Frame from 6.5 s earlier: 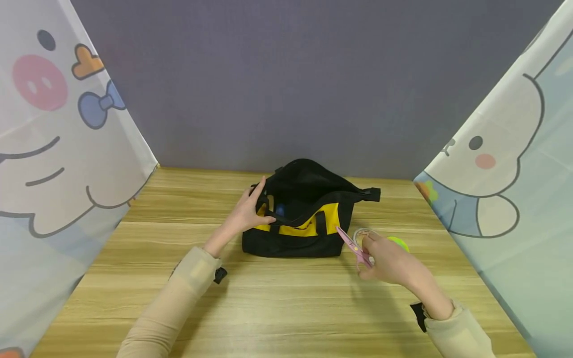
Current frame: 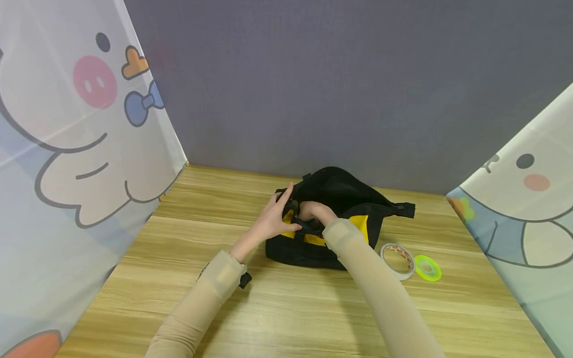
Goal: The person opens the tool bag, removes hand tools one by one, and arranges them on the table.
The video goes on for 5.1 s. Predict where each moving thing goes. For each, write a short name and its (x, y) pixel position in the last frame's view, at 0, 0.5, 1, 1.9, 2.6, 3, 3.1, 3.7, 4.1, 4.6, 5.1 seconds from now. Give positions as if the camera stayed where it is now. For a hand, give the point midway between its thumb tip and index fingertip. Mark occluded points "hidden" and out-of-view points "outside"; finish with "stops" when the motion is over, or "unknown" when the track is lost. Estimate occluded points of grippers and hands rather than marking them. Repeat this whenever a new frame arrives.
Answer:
blue glue bottle: hidden hidden hidden (310, 206) (317, 203) (321, 202) (322, 201) (333, 194) (348, 191) (383, 186) (415, 181)
right hand: (298, 228) (299, 211) (297, 206) (306, 203) (313, 193) (319, 189) (321, 187) (333, 181) (348, 177) (385, 171) (423, 166)

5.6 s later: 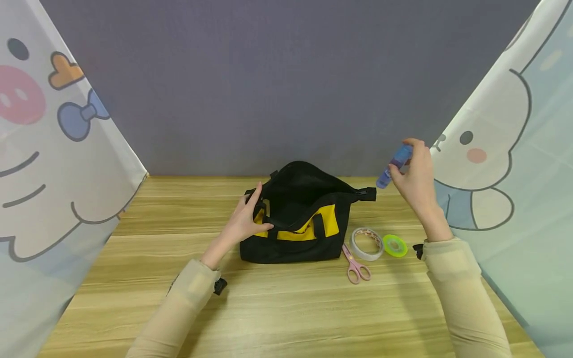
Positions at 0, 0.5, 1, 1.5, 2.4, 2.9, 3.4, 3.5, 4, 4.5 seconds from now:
blue glue bottle: (394, 167) (402, 179) (394, 196) (384, 207) (382, 213) stops
right hand: (404, 152) (413, 167) (404, 186) (393, 199) (391, 204) (395, 194) (375, 173) (365, 172) (305, 183) (275, 198)

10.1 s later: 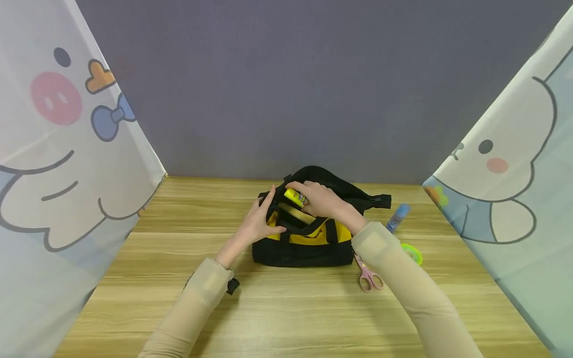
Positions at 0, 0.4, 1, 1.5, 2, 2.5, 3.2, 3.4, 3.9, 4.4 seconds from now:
yellow glue stick: (298, 199) (308, 188) (334, 184) (370, 189) (398, 202) (418, 208) (414, 223) (411, 227) stops
right hand: (293, 199) (302, 188) (331, 179) (371, 184) (405, 197) (427, 204) (424, 222) (422, 226) (420, 228) (430, 215)

